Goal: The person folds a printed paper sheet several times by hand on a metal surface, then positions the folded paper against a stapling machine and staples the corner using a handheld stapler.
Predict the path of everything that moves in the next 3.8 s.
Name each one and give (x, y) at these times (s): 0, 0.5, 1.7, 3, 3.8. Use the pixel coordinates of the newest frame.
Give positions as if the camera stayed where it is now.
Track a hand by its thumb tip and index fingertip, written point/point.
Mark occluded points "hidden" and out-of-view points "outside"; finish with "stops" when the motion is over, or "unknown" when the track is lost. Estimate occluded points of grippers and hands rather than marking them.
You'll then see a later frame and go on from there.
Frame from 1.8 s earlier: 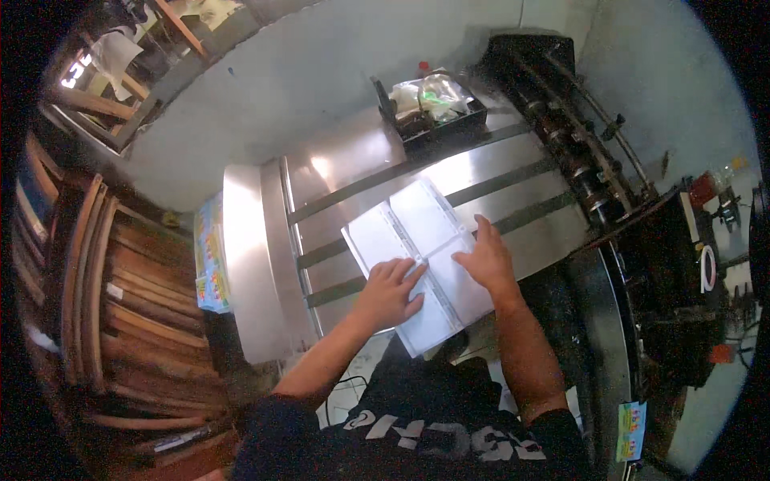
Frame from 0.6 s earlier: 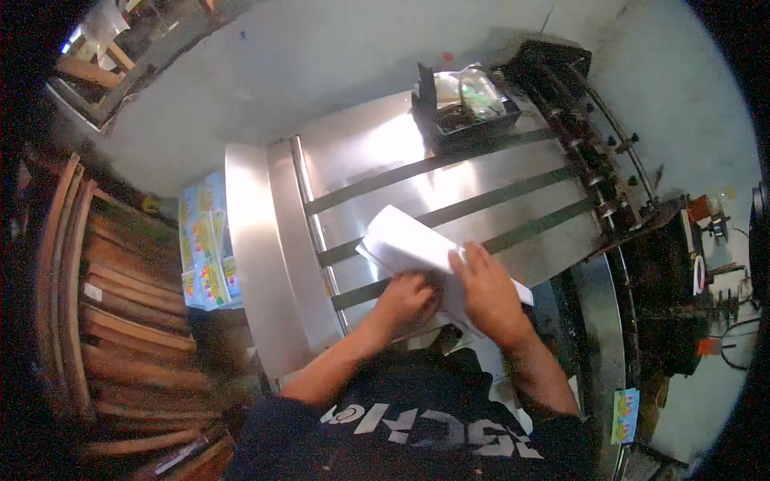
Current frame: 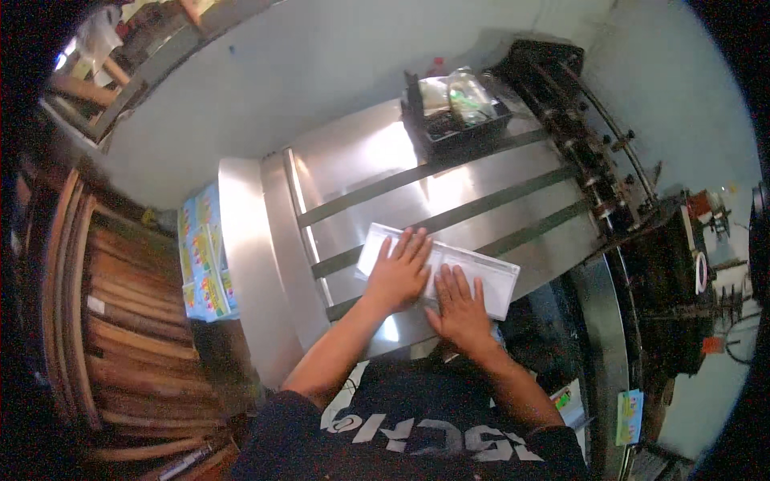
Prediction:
white printed folded paper sheets: (438, 271) (442, 271) (447, 270) (556, 407) (538, 404)
second white folded paper section: hidden hidden hidden (571, 462) (556, 438)
left hand: (425, 268)/(427, 238) (429, 269)/(433, 242) (420, 267)/(414, 235) (529, 427)/(531, 416) (526, 413)/(519, 409)
right hand: (430, 310)/(438, 276) (434, 283)/(448, 252) (486, 280)/(525, 257) (521, 446)/(547, 434) (525, 430)/(549, 431)

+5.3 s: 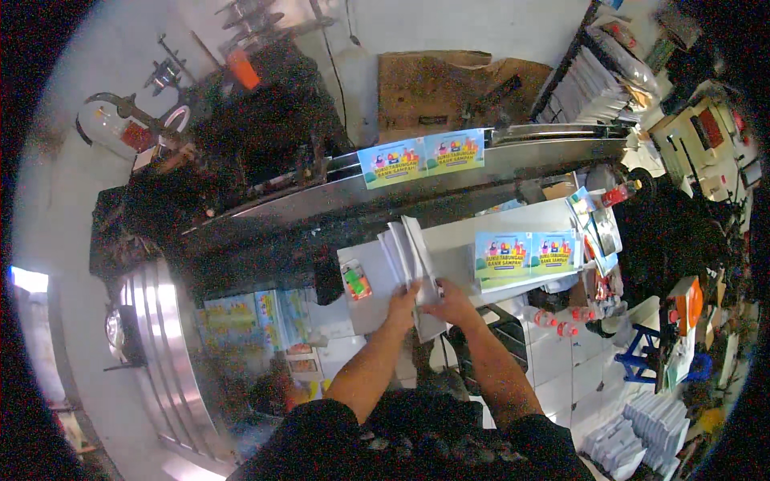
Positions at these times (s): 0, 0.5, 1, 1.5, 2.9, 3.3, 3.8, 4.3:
white printed folded paper sheets: (407, 274) (405, 270) (407, 272) (410, 272) (457, 308) (543, 364) (559, 358) (550, 360)
second white folded paper section: (421, 274) (419, 269) (422, 270) (423, 269) (458, 313) (546, 366) (567, 357) (558, 360)
left hand: (416, 282)/(416, 282) (412, 278)/(417, 277) (413, 279)/(416, 278) (423, 281)/(424, 282) (387, 341)/(393, 313) (446, 348)/(442, 332) (494, 294)/(500, 261) (489, 286)/(493, 265)
right hand: (426, 304)/(439, 279) (418, 303)/(434, 277) (420, 304)/(434, 276) (424, 298)/(435, 280) (455, 347)/(462, 324) (536, 380)/(546, 369) (559, 373)/(567, 363) (550, 373)/(556, 364)

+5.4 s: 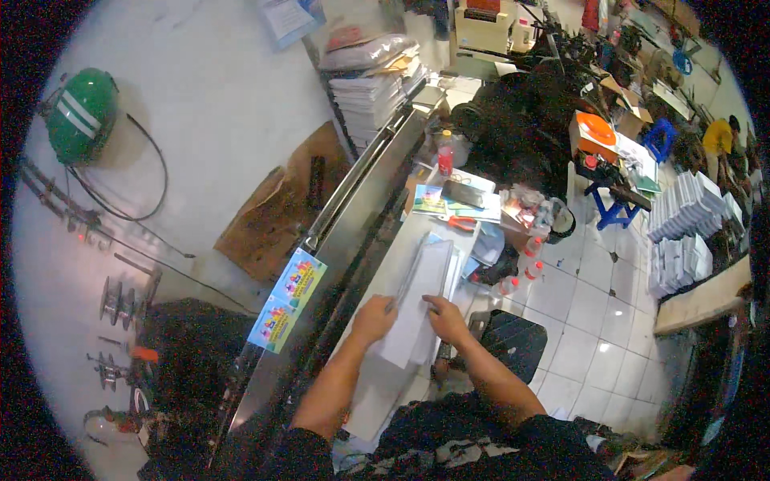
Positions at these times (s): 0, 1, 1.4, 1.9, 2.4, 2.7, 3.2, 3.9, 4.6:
white printed folded paper sheets: (419, 301) (440, 280) (425, 293) hidden hidden hidden hidden hidden hidden
second white folded paper section: (419, 301) (440, 280) (425, 293) hidden hidden hidden hidden hidden hidden
blue and yellow illustrated booklet cover: hidden hidden hidden (419, 295) (357, 393) (375, 390) (359, 395) (366, 209) (363, 194)
left hand: (396, 307)/(391, 296) (394, 302)/(387, 303) (391, 305)/(385, 278) (422, 319)/(413, 301) (364, 396)/(353, 380) (357, 407)/(319, 389) (354, 406)/(323, 388) (320, 373)/(286, 369) (346, 365)/(325, 360)
right hand: (431, 311)/(425, 298) (472, 278)/(501, 238) (448, 302)/(475, 269) (421, 296)/(423, 284) (387, 386)/(373, 375) (391, 390)/(379, 377) (386, 386)/(381, 371) (377, 199)/(374, 192) (378, 200)/(378, 201)

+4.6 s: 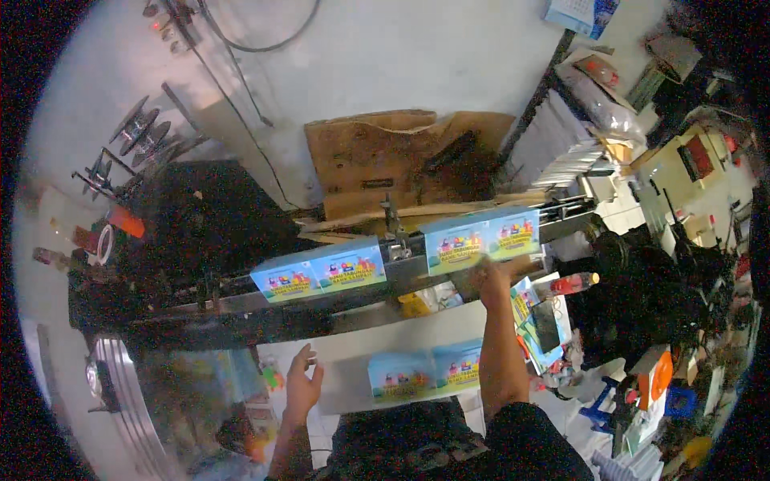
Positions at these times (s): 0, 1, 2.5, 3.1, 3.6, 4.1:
blue and yellow illustrated booklet: (431, 373) (431, 373) (408, 361) (408, 360) (409, 344) (419, 345)
left hand: (320, 368)/(308, 347) (366, 417)/(357, 415) (359, 425)/(349, 418) (429, 421)/(430, 414) (428, 394)/(423, 380) (436, 395)/(432, 381)
right hand: (487, 258)/(485, 254) (426, 238)/(425, 217) (422, 393)/(415, 371) (424, 392)/(414, 372) (416, 328)/(409, 309) (426, 323)/(419, 309)

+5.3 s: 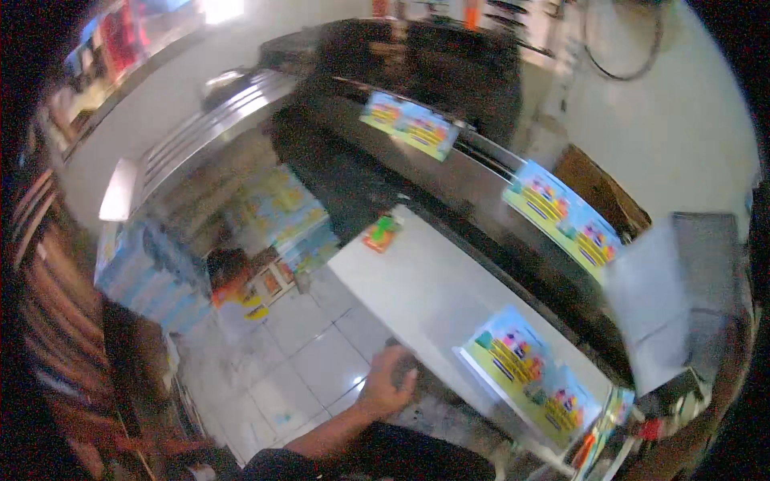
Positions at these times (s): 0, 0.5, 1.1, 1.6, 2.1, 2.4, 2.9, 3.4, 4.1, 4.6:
blue and yellow illustrated booklet: hidden (497, 340) (465, 314) (465, 314) (465, 314) (465, 314) (465, 314) (465, 314) hidden hidden
orange-handled needle-nose pliers: (542, 416) (542, 416) (565, 404) (640, 286) (485, 93) (435, 121) (447, 130) (439, 135) (432, 146) (429, 172)
left hand: (414, 372)/(406, 349) (364, 337)/(360, 320) (311, 275)/(302, 255) (303, 184)/(290, 173) (318, 188)/(307, 179) (316, 195)/(308, 186) (322, 199)/(312, 189) (328, 199)/(318, 192) (334, 133)/(332, 132) (359, 96)/(360, 96)

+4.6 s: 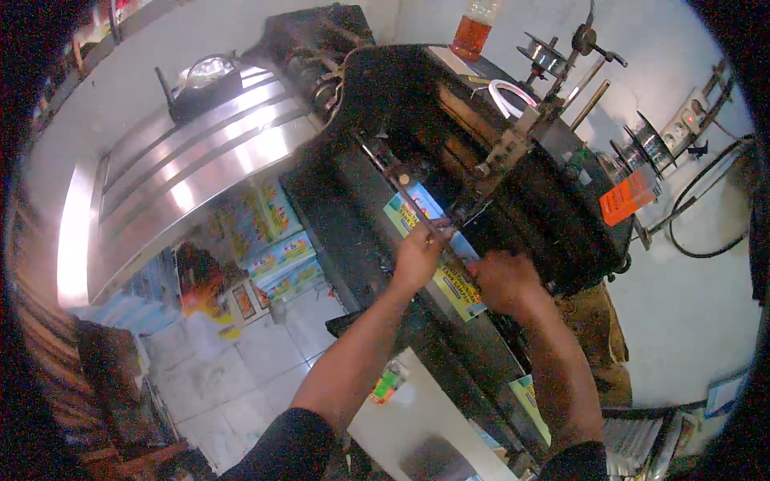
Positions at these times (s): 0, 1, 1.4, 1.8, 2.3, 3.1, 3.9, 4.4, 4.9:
orange-handled needle-nose pliers: (470, 269) (502, 244) (494, 243) (487, 238) (470, 224) (496, 244) (488, 237) stops
left hand: (447, 235)/(445, 227) (447, 227)/(452, 233) (441, 239)/(444, 235) (431, 249)/(433, 244) (429, 249)/(433, 243) (338, 370)/(330, 358) (340, 373)/(335, 362) (346, 379)/(345, 368) (345, 377)/(345, 370)
right hand: (489, 276)/(485, 266) (515, 271)/(512, 257) (506, 273)/(505, 252) (498, 269)/(495, 243) (470, 243)/(478, 228) (500, 266)/(506, 252) (488, 259)/(498, 247) (481, 256)/(492, 243) (489, 252)/(499, 242)

